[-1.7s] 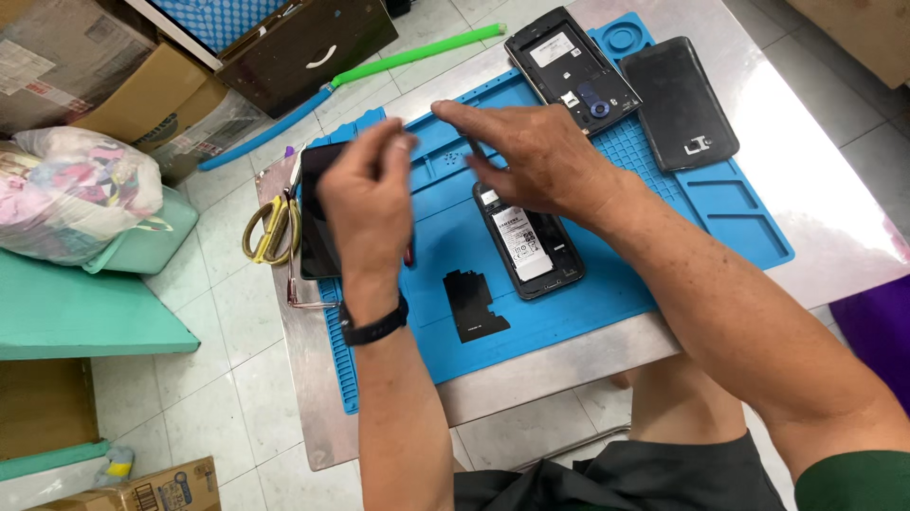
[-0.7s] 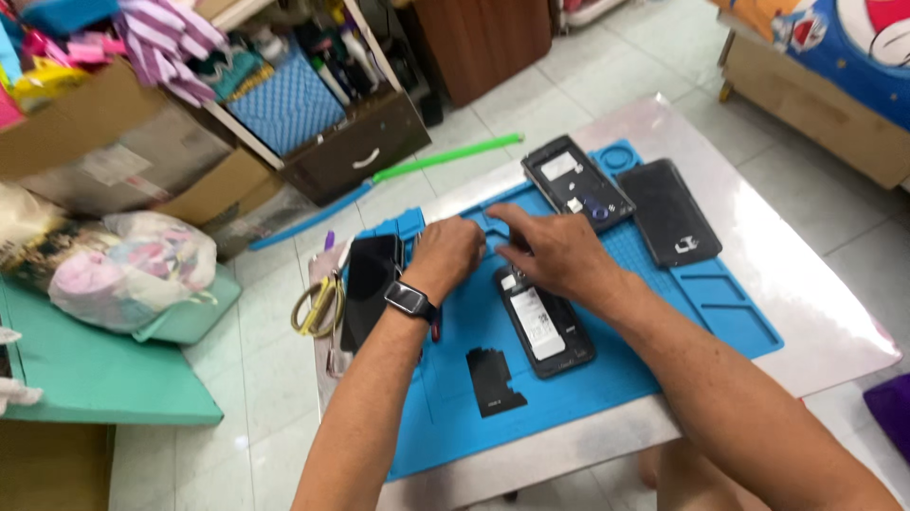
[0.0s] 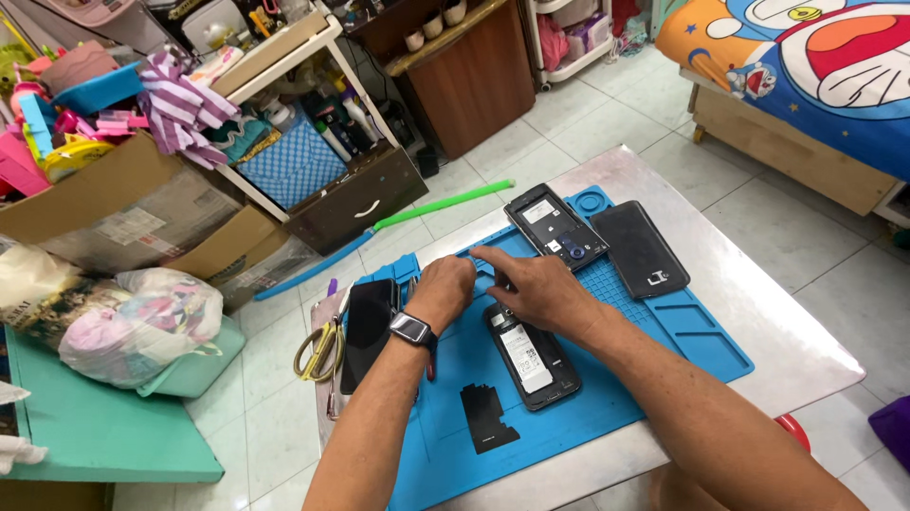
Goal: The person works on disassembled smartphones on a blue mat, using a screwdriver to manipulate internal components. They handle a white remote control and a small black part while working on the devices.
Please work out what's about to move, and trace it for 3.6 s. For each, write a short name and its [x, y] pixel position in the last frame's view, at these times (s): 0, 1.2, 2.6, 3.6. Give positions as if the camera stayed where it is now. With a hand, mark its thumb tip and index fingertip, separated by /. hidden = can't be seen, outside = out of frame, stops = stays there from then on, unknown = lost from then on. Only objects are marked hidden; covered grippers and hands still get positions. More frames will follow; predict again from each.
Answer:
left hand: [463, 285]/[461, 294] [461, 286]/[463, 299] [462, 267]/[455, 290] [404, 443]/[395, 476]

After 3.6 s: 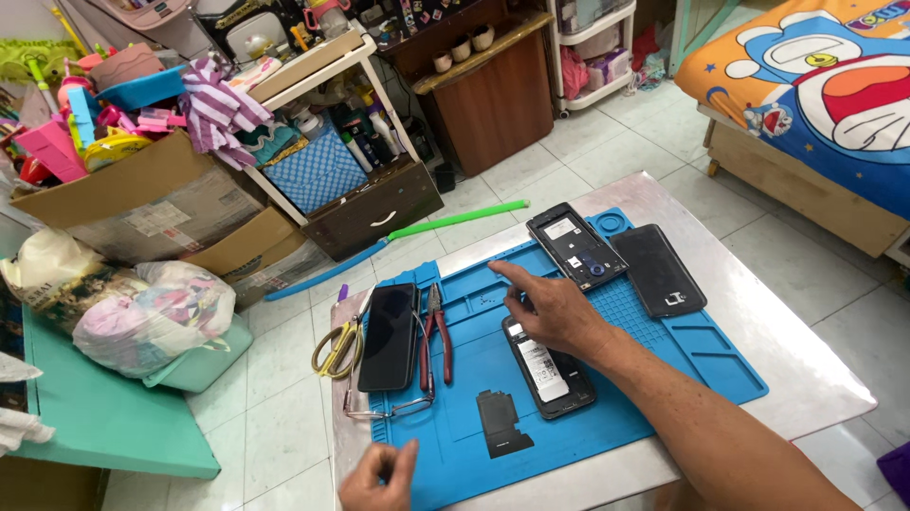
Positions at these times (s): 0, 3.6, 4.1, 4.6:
small precision screwdriver: [516, 294] [542, 287] [535, 291] [531, 295]
right hand: [512, 301]/[493, 261] [534, 295]/[542, 251] [527, 302]/[519, 264] [521, 299]/[513, 261]

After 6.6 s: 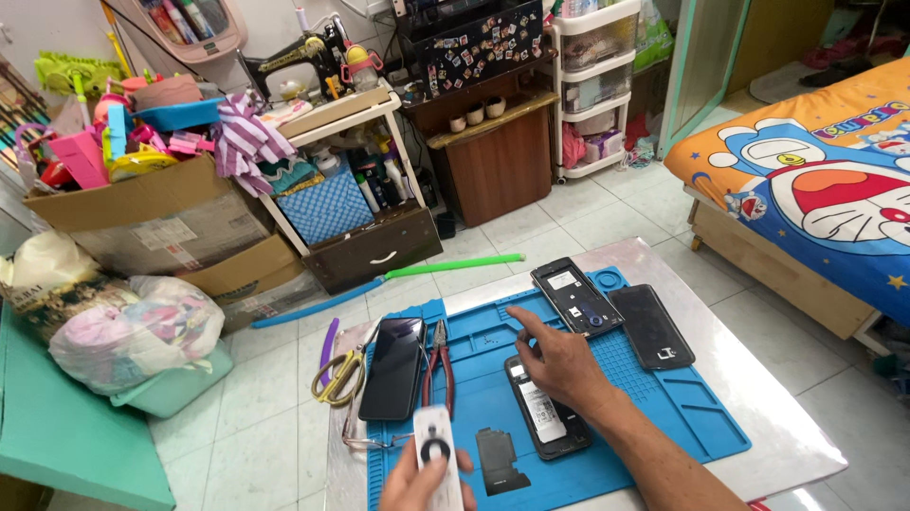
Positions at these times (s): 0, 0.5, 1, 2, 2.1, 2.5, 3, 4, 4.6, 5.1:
white remote control: [437, 468] [455, 379] [462, 372] [455, 388] [456, 390] [456, 395] [457, 407] outside outside outside
left hand: [440, 449]/[443, 424] [435, 352]/[466, 318] [449, 375]/[473, 313] [455, 366]/[464, 319] [453, 368]/[462, 319] [456, 373]/[465, 324] [458, 384]/[464, 331] outside/[281, 493] outside/[308, 510] [375, 490]/[333, 494]

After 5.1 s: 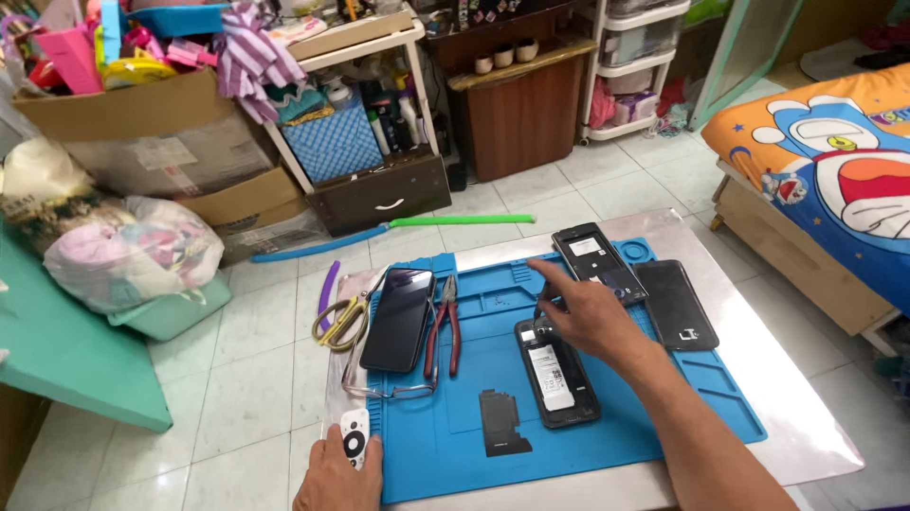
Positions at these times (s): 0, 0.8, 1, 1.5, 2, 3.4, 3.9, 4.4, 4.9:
small precision screwdriver: [546, 295] [555, 294] [551, 296] [541, 300] [547, 286] [571, 265] stops
white remote control: [354, 451] [408, 425] [427, 410] [392, 439] stops
left hand: [373, 433]/[330, 431] [426, 443]/[415, 399] [453, 404]/[442, 364] [507, 301]/[507, 305] [504, 296]/[513, 297] [513, 264]/[527, 280] [521, 267]/[526, 273] [503, 267]/[510, 266] [501, 263]/[514, 261]
right hand: [545, 306]/[530, 260] [555, 306]/[545, 260] [552, 305]/[538, 262] [537, 305]/[524, 268] [543, 287]/[542, 266] [580, 261]/[591, 245] [582, 260]/[595, 244] [587, 260]/[601, 241] [580, 262]/[591, 247]

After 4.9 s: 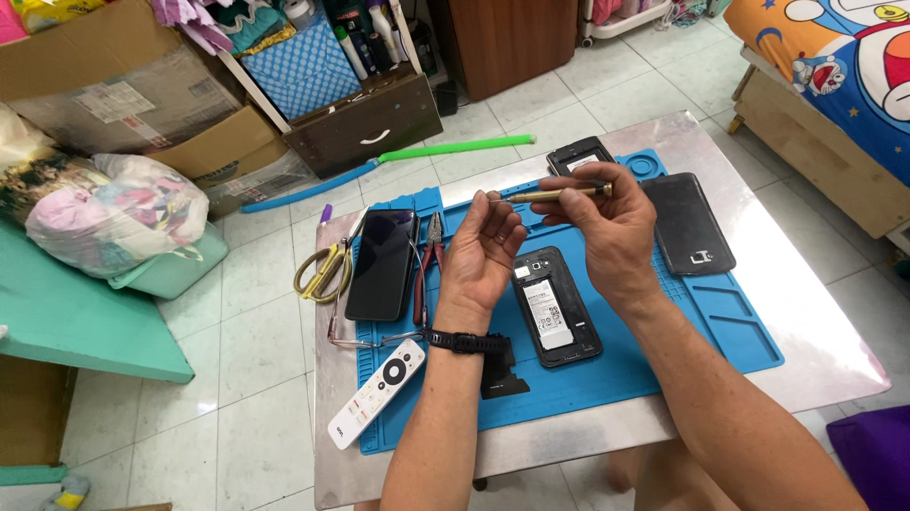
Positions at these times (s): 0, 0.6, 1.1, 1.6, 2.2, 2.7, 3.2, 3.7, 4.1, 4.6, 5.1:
small precision screwdriver: [552, 194] [547, 199] [542, 206] [544, 209] [545, 204] [548, 207] [571, 221] [564, 232] [562, 234] [561, 233] [562, 224]
left hand: [480, 198]/[495, 195] [481, 198]/[497, 197] [485, 195]/[497, 195] [492, 202]/[501, 206] [469, 197]/[500, 202] [474, 203]/[503, 206] [492, 229]/[498, 230] [511, 249]/[515, 255] [513, 249]/[514, 254] [513, 249]/[507, 242] [516, 248]/[509, 243]
right hand: [565, 191]/[578, 172] [558, 194]/[568, 181] [545, 208]/[552, 205] [552, 207]/[555, 202] [554, 197]/[562, 195] [558, 197]/[568, 187] [576, 208]/[566, 180] [566, 221]/[552, 197] [566, 221]/[552, 198] [563, 223]/[545, 200] [546, 226]/[538, 193]

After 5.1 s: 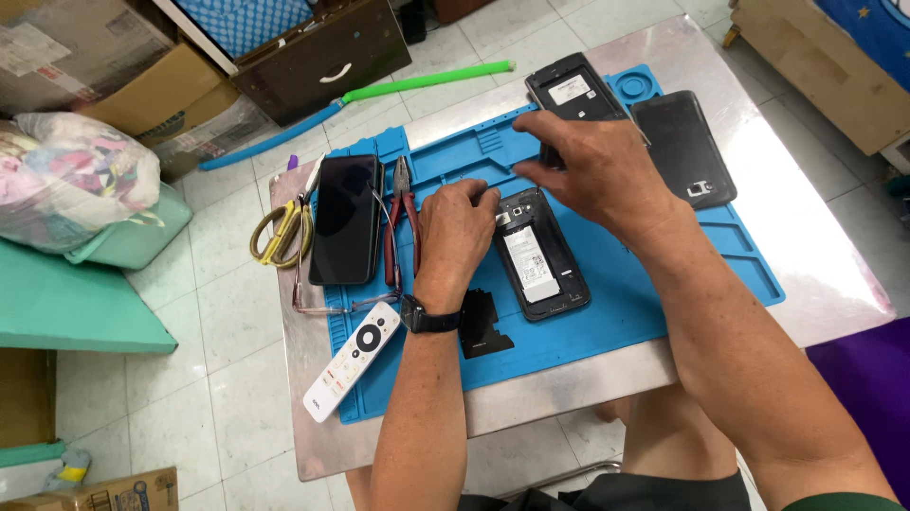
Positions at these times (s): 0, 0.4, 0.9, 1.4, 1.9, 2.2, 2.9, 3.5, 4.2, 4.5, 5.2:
small precision screwdriver: [546, 156] [542, 157] [542, 151] [552, 150] [544, 154] [529, 159] [520, 162] [544, 145] [550, 130] [524, 140] [491, 164]
left hand: [494, 189]/[487, 183] [501, 193]/[498, 194] [497, 193]/[491, 188] [496, 193]/[491, 188] [498, 194]/[491, 188] [497, 192]/[489, 188] [500, 193]/[492, 191] [479, 191]/[488, 187] [470, 211]/[480, 232] [488, 244]/[488, 251] [493, 253]/[486, 252]
right hand: [527, 160]/[516, 121] [527, 164]/[509, 111] [526, 160]/[509, 118] [534, 154]/[526, 107] [533, 155]/[513, 118] [539, 156]/[508, 106] [529, 152]/[503, 121] [536, 150]/[509, 99] [547, 115]/[544, 65] [513, 131]/[514, 87] [484, 155]/[493, 155]

